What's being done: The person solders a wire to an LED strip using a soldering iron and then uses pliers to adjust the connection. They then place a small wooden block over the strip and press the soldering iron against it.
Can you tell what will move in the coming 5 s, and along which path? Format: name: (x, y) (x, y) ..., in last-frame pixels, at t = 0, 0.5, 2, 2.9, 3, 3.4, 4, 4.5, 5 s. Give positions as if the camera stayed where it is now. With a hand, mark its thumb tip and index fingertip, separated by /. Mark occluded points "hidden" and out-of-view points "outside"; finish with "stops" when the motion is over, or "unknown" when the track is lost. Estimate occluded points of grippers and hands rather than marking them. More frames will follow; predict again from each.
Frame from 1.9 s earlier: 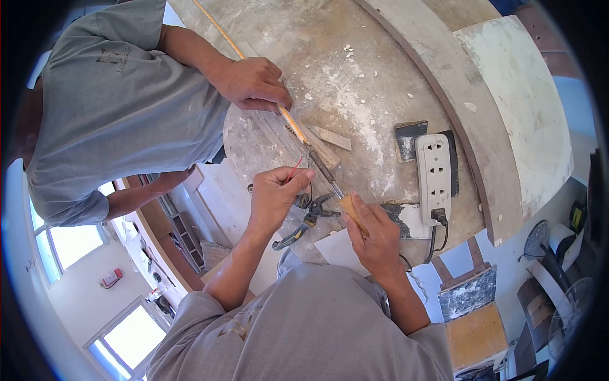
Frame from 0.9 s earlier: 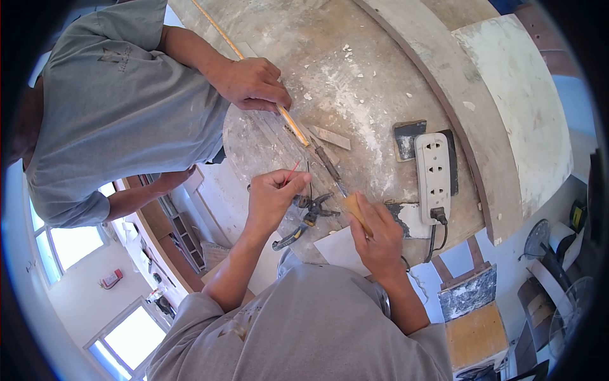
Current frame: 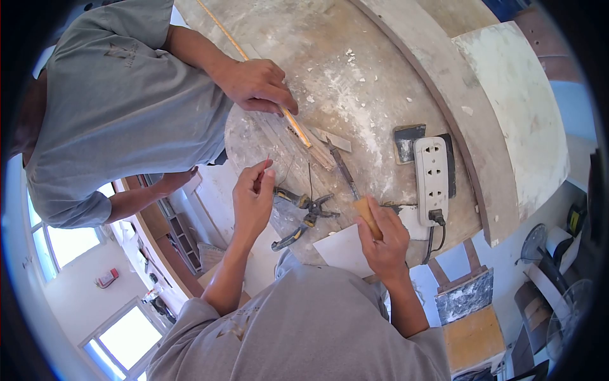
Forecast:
soldering iron with wooden handle: (357, 194) (355, 191) (355, 197) (343, 195) stops
short red wire: (266, 164) (303, 166) (268, 154) (310, 172) stops
left hand: (272, 170)/(268, 162) (304, 174)/(308, 171) (266, 157)/(265, 156) (309, 166)/(314, 177) (309, 164)/(314, 176) (310, 164)/(313, 175) (306, 164)/(308, 171) stops
right hand: (360, 219)/(369, 193) (359, 215)/(369, 189) (361, 222)/(368, 198) (352, 219)/(357, 194) stops

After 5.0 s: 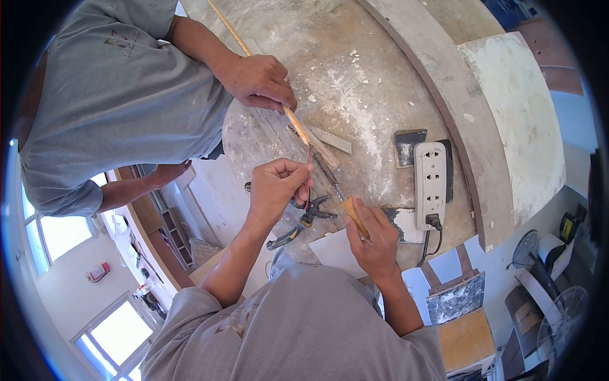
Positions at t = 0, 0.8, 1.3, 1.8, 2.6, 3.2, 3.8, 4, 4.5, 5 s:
soldering iron with wooden handle: (341, 195) (341, 195) (341, 195) (340, 195) (340, 194) (340, 195) (340, 195) (339, 195) (353, 193) (346, 207)
short red wire: (309, 173) (309, 173) (309, 174) (309, 174) (309, 173) (309, 173) (309, 173) (308, 173) (300, 168) (276, 171)

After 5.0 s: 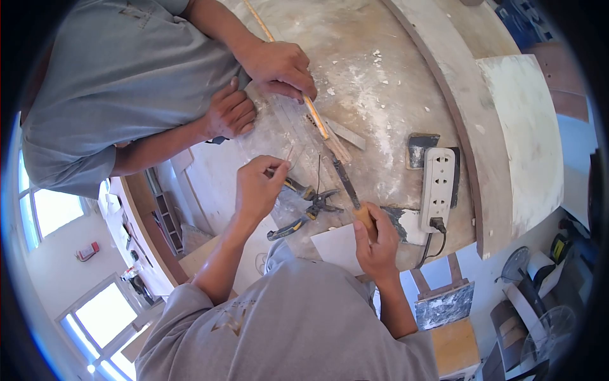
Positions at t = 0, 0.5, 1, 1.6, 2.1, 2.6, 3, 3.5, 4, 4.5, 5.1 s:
soldering iron with wooden handle: (356, 202) (361, 196) (367, 196) (373, 168) (364, 178) (375, 166) (386, 171) (372, 167) (368, 186) (363, 185) (355, 187)
short red wire: (287, 160) (300, 155) (305, 164) (345, 184) (323, 167) (348, 185) (351, 194) (341, 190) (327, 166) stops
left hand: (287, 165)/(283, 167) (299, 159)/(293, 159) (303, 170)/(300, 174) (341, 191)/(341, 193) (323, 165)/(325, 171) (345, 188)/(346, 188) (347, 197)/(349, 193) (337, 191)/(338, 191) (324, 161)/(326, 166) stops
right hand: (357, 221)/(365, 203) (360, 218)/(369, 200) (362, 217)/(370, 200) (349, 189)/(347, 191) (362, 199)/(366, 184) (352, 189)/(350, 185) (356, 189)/(356, 187) (347, 187)/(349, 189) (366, 207)/(376, 185) (366, 211)/(376, 184) (363, 213)/(371, 185)

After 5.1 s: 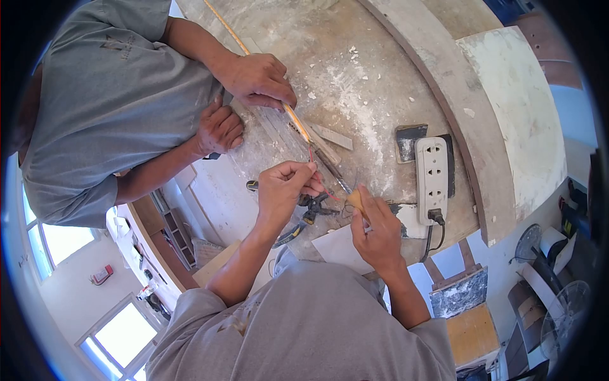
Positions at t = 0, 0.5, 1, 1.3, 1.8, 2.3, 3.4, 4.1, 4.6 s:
soldering iron with wooden handle: (345, 189) (344, 186) (351, 192) (346, 193) (357, 156) (362, 153) (353, 108) (353, 88) (389, 98)
short red wire: (315, 170) (315, 170) (315, 170) (313, 170) (284, 114) hidden (277, 120) (284, 121) hidden
long yellow LED strip: (287, 109) (287, 109) (287, 109) (287, 109) (289, 109) (289, 112) (287, 111) (292, 105) (308, 107)
left hand: (311, 163)/(315, 171) (311, 163)/(315, 171) (310, 162)/(316, 170) (306, 163)/(311, 168) (286, 122)/(294, 102) (280, 122)/(293, 108) (274, 125)/(287, 107) (284, 124)/(296, 105) (293, 121)/(309, 103)
right hand: (357, 213)/(362, 185) (355, 211)/(360, 183) (357, 216)/(364, 193) (353, 217)/(362, 196) (331, 182)/(346, 167) (332, 172)/(344, 164) (335, 146)/(359, 130) (332, 130)/(350, 117) (357, 136)/(363, 117)

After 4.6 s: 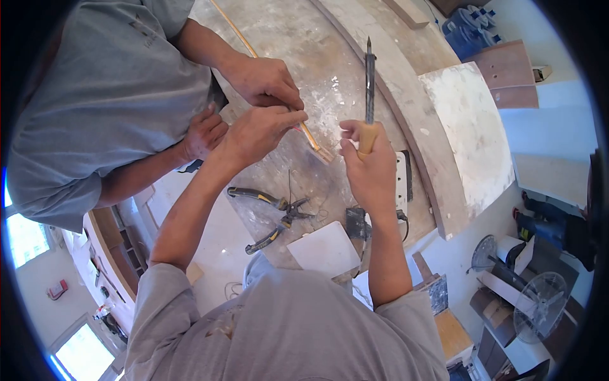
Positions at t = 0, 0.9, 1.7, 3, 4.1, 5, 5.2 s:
soldering iron with wooden handle: (369, 116) (358, 150) (350, 157) (355, 151) (353, 155) (363, 195) (361, 196)
short red wire: hidden hidden (292, 141) hidden hidden (305, 212) (307, 206)
small wooden block: (323, 154) (315, 159) (313, 161) (315, 161) (313, 167) (312, 160) (312, 160)
long yellow LED strip: (299, 121) (297, 122) (296, 129) (301, 140) (299, 150) (297, 143) (297, 143)
left hand: (288, 130)/(304, 116) (288, 132)/(305, 118) (282, 140)/(303, 125) (291, 152)/(310, 140) (293, 159)/(297, 155) (305, 209)/(308, 215) (305, 202)/(308, 213)
right hand: (343, 143)/(348, 129) (331, 170)/(345, 148) (320, 174)/(334, 151) (328, 168)/(334, 150) (326, 171)/(338, 168) (333, 211)/(339, 205) (349, 215)/(353, 201)

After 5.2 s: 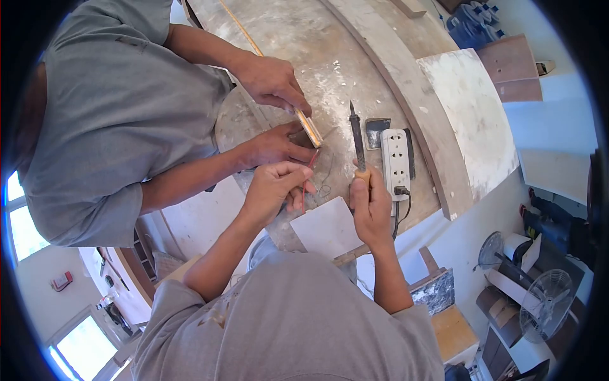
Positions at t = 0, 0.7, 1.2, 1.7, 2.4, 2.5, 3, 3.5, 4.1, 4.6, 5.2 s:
soldering iron with wooden handle: (362, 165) (346, 191) (341, 190) (341, 190) (339, 191) (339, 190) (338, 191) (337, 190) (337, 190) (338, 191) (347, 192)
left hand: (307, 169)/(309, 181) (314, 167)/(315, 178) (312, 167)/(317, 174) (315, 165)/(320, 171) (313, 163)/(318, 170) (313, 163)/(318, 169) (313, 163)/(318, 170) (316, 162)/(318, 171) stops
right hand: (349, 183)/(354, 171) (347, 207)/(353, 185) (341, 206)/(347, 184) (342, 206)/(347, 185) (340, 206)/(346, 185) (340, 206)/(345, 185) (339, 207)/(344, 187) (339, 207)/(344, 187) (338, 208)/(345, 185) (338, 208)/(346, 185) (345, 209)/(354, 186)

